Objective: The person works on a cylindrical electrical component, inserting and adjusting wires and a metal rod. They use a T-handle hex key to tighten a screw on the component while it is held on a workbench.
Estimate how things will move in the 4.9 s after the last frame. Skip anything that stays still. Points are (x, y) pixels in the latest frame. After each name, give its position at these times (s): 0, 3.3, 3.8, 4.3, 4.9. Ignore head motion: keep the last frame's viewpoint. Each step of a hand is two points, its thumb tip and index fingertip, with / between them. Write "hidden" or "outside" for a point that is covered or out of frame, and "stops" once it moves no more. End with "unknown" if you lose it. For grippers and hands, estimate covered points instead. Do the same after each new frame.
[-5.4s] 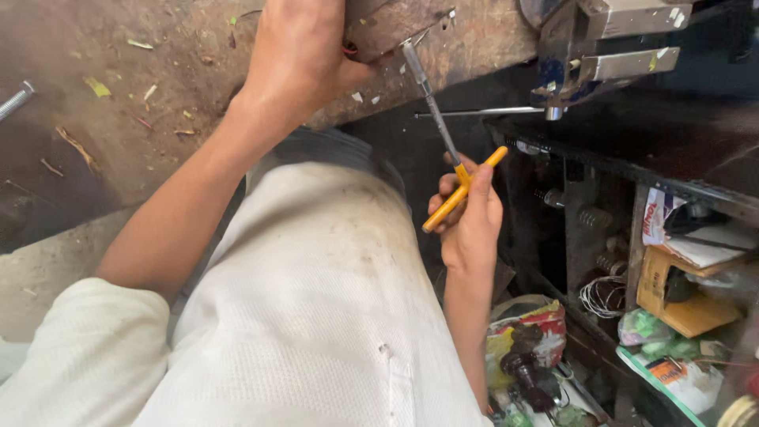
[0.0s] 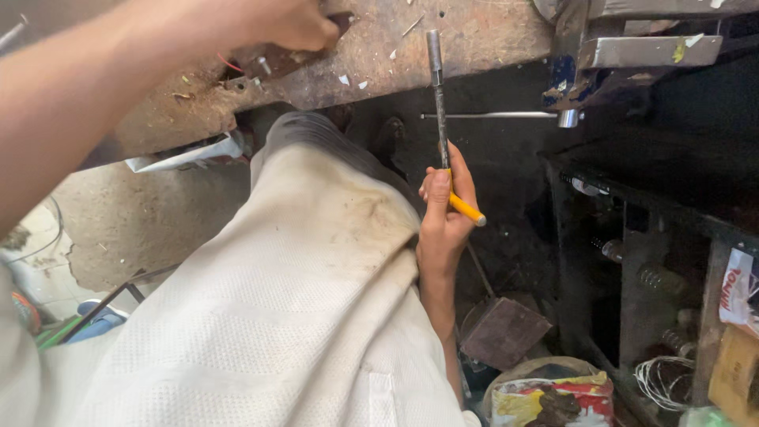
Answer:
yellow T-handle socket wrench: (444, 145) (362, 125) (376, 122) outside outside
rusty cylindrical electric motor: hidden hidden hidden (231, 4) (250, 45)
right hand: (437, 170)/(444, 144) (372, 135)/(355, 120) (385, 136)/(396, 112) (399, 51)/(385, 6) (302, 113)/outside

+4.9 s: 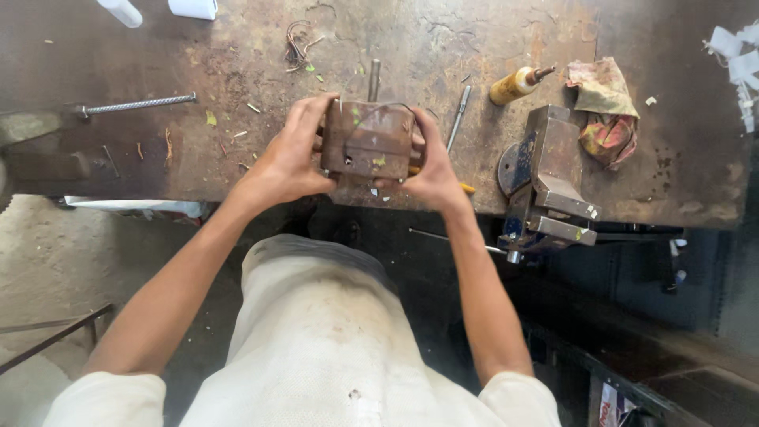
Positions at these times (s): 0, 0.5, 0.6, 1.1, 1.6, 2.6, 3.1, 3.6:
rusty cylindrical electric motor: (369, 140) (365, 152) (362, 152) (369, 127) (359, 138) (367, 133) (370, 125) (373, 120)
left hand: (342, 183)/(337, 89) (321, 161)/(374, 98) (324, 146)/(381, 101) (340, 109)/(373, 68) (363, 186)/(326, 94) (371, 177)/(324, 113) unknown
right hand: (381, 189)/(410, 110) (343, 192)/(412, 141) (344, 194)/(408, 143) (364, 187)/(395, 163) (378, 181)/(386, 177) (389, 177)/(388, 194) (385, 173)/(379, 184) (381, 173)/(373, 188)

